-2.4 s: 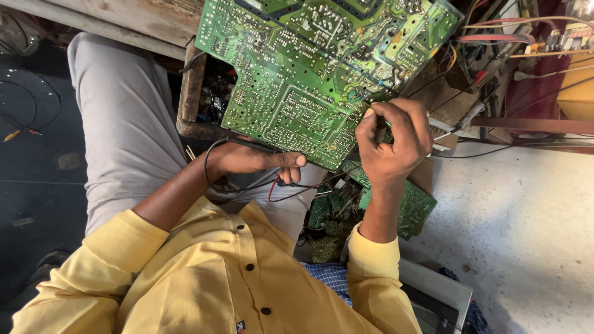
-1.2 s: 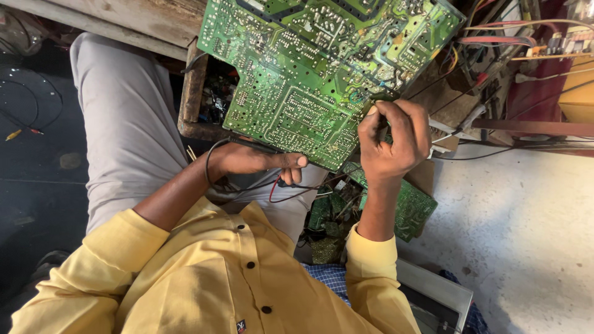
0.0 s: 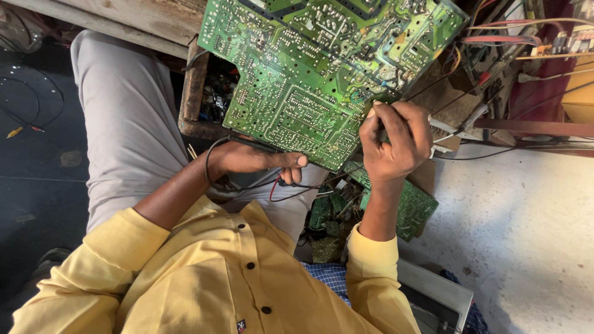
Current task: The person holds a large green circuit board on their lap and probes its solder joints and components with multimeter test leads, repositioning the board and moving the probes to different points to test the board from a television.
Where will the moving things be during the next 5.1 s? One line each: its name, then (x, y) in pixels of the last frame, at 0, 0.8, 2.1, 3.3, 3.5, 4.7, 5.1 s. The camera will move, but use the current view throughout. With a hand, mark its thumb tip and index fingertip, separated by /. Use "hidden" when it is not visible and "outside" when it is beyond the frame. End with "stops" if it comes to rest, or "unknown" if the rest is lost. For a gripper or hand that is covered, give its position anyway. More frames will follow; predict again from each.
large green circuit board: (321, 61) (321, 61) (320, 61) (319, 61) (321, 60) (293, 57) (292, 53)
left hand: (303, 160)/(301, 174) (303, 160)/(301, 175) (303, 160)/(301, 174) (301, 159)/(301, 172) (302, 159)/(300, 173) (287, 156)/(284, 163) (283, 153)/(283, 159)
right hand: (375, 109)/(379, 103) (374, 109)/(377, 104) (373, 110)/(376, 103) (371, 110)/(374, 104) (371, 108)/(374, 103) (358, 134)/(363, 132) (362, 128)/(371, 124)

